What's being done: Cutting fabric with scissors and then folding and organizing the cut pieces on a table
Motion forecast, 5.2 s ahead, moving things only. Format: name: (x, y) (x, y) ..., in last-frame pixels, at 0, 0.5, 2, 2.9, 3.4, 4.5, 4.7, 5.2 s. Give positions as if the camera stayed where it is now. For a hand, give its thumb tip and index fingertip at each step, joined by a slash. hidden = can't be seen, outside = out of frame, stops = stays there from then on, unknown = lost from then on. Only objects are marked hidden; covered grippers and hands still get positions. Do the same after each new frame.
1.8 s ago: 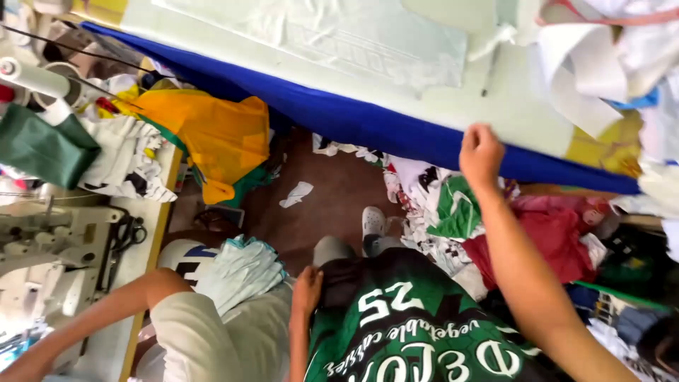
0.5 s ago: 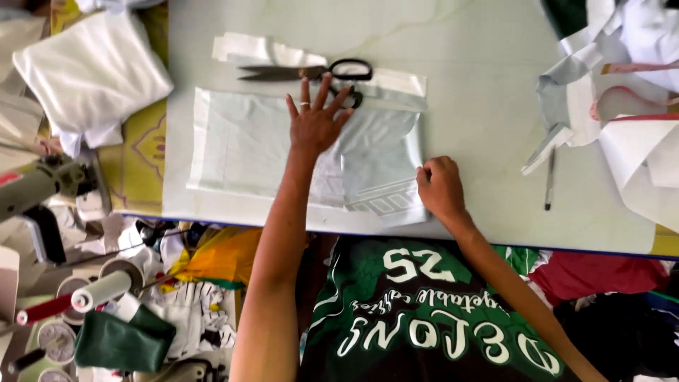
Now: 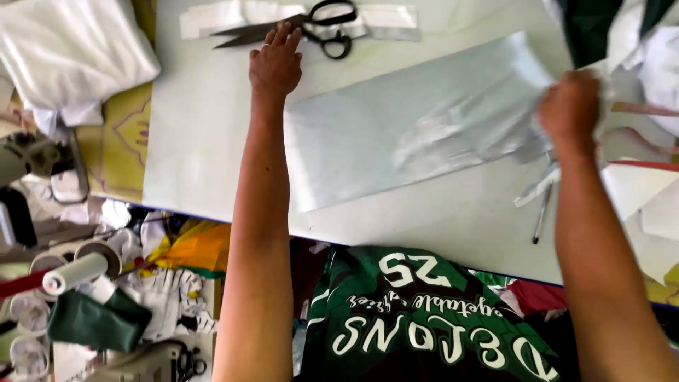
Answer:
black tailor scissors: (295, 29) (275, 24) (401, 253) (389, 235) (379, 215) (356, 172) (347, 156) (359, 163)
green printed shirt panel with pale reverse: (419, 122) (445, 103) (433, 140) (437, 135) (446, 131) (451, 110) (448, 110) (464, 107)
long white and grey fabric strip: (271, 15) (341, 33) stops
left hand: (296, 55)/(297, 30) (324, 155)/(307, 126) (338, 181)/(321, 145) (346, 198)/(330, 156) (345, 198)/(329, 155) (342, 198)/(324, 154) (342, 198)/(323, 154) (323, 175)/(320, 159)
right hand: (557, 89)/(563, 87) (330, 43)/(329, 43) (399, 306)/(415, 286) (379, 270)/(397, 279) (368, 249)/(387, 261) (346, 198)/(367, 213) (340, 176)/(359, 197) (354, 187)/(371, 208)

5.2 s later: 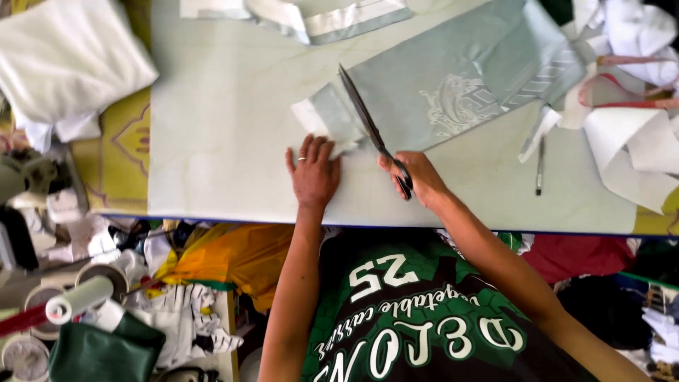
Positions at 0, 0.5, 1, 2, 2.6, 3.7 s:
black tailor scissors: (377, 136) (581, 197) (605, 169) (608, 198) stops
green printed shirt panel with pale reverse: (462, 80) (462, 80) (462, 80) (319, 92) (333, 99) (352, 106)
long white and grey fabric strip: (302, 21) outside (538, 22) (480, 125) (543, 223) hidden
curved pale fabric scrap: (540, 131) (540, 131) (540, 131) (470, 90) (482, 216) hidden
left hand: (337, 160)/(333, 144) (326, 67)/(321, 71) (400, 93)/(403, 66) (294, 140)/(276, 130) (304, 143)/(287, 136) (312, 140)/(305, 118)
right hand: (376, 158)/(393, 178) (543, 230)/(563, 248) (591, 196)/(601, 187) (456, 125)/(456, 109) (464, 249)/(481, 236) (480, 194)/(492, 190)

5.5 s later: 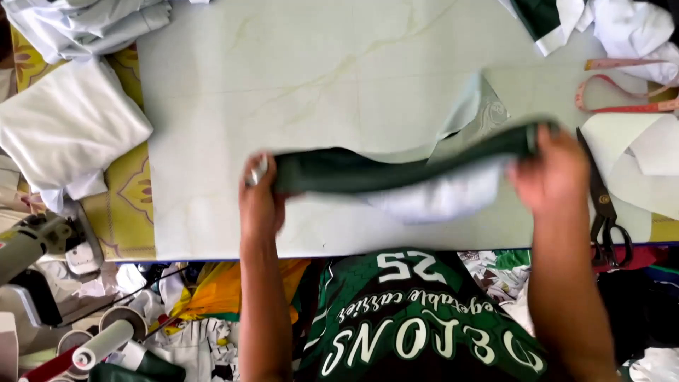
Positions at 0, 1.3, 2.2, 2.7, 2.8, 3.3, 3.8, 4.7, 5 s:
green printed shirt panel with pale reverse: (408, 170) (314, 121) (362, 130) (352, 139) (330, 144) (321, 138) (345, 144) (353, 149) (353, 149)
left hand: (267, 156)/(263, 158) (308, 229)/(294, 217) (335, 207)/(311, 182) (311, 226)/(296, 197) (274, 212)/(268, 190) (360, 119)/(322, 94) (417, 178)/(415, 131) (251, 202)/(221, 186) (222, 262)/(213, 260)
right hand: (546, 134)/(538, 129) (440, 214)/(451, 196) (443, 206)/(454, 181) (473, 197)/(483, 184) (473, 187)/(482, 175) (467, 182)/(482, 170) (485, 175)/(493, 164) (476, 107)/(489, 86) (515, 196)/(513, 191)

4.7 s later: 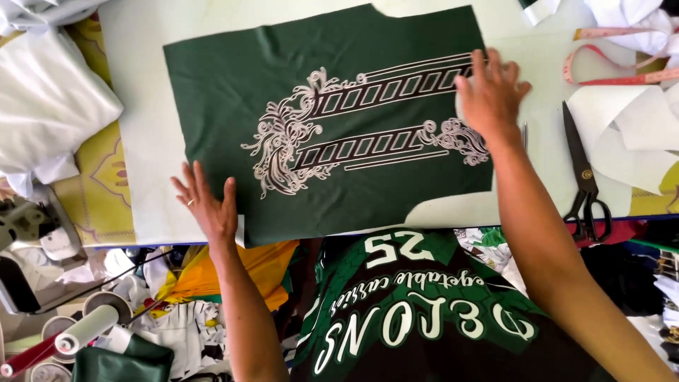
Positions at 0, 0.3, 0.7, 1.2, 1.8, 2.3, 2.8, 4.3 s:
green printed shirt panel with pale reverse: (334, 125) (334, 126) (334, 130) (347, 137) (331, 96) (338, 105) (338, 103) (316, 135)
left hand: (228, 182)/(195, 166) (200, 244)/(192, 242) (211, 248)/(201, 248) (216, 253)/(219, 267) (172, 106)/(162, 107) (196, 153)/(191, 161) (168, 126)/(151, 127) (347, 170)/(340, 154)
right hand: (459, 79)/(473, 56) (498, 172)/(496, 167) (480, 194)/(479, 186) (490, 210)/(486, 204) (499, 76)/(507, 56) (448, 130)/(459, 133) (491, 93)/(506, 85) (480, 132)/(490, 119)

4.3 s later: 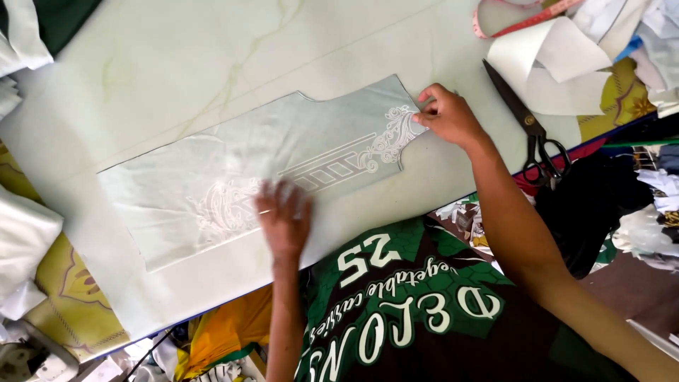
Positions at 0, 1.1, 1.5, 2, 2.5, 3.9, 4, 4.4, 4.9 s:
green printed shirt panel with pale reverse: (265, 175) (272, 175) (266, 171) (265, 170) (267, 171) (285, 178) (294, 168) (292, 168) (286, 171)
left hand: (306, 198)/(293, 188) (199, 264)/(198, 266) (177, 256)/(184, 262) (176, 252)/(160, 256) (182, 252)/(167, 257) (159, 246)/(155, 248) (147, 234)/(139, 234) (136, 217)/(134, 220) (124, 217)/(113, 215)
right hand: (417, 119)/(422, 102) (410, 118)/(419, 107) (408, 120)/(417, 109) (416, 111)/(421, 102) (420, 118)/(421, 104) (403, 88)/(406, 70) (405, 86)/(409, 73) (407, 83)/(413, 78) (410, 83)/(414, 77)

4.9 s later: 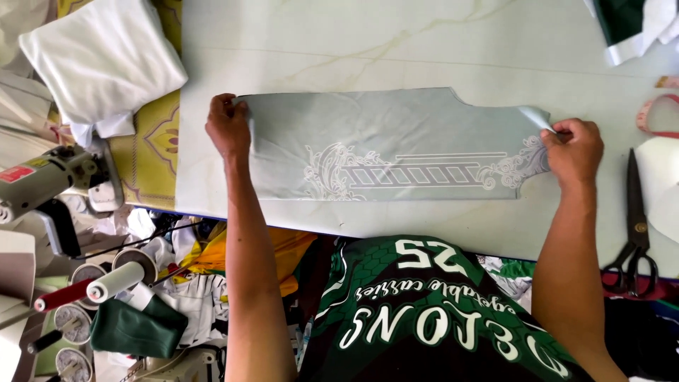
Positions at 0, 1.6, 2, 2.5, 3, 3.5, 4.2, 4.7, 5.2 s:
green printed shirt panel with pale reverse: (393, 145) (428, 90) (400, 78) (404, 104) (376, 121) (311, 122) (374, 160) (378, 151) (369, 149)
left hand: (241, 106)/(235, 99) (52, 175)/(55, 123) (283, 171)/(272, 159) (316, 189)/(308, 182) (300, 178)/(295, 156) (360, 216)/(351, 201) (301, 238)/(307, 230) (227, 156)/(227, 141) (299, 150)/(284, 129)
right hand: (546, 133)/(553, 130) outside (519, 179)/(534, 143) (472, 216)/(481, 197) (433, 244)/(431, 225) (459, 142)/(447, 124) (531, 235)/(528, 236) (530, 126)/(545, 102) (516, 138)/(537, 121)

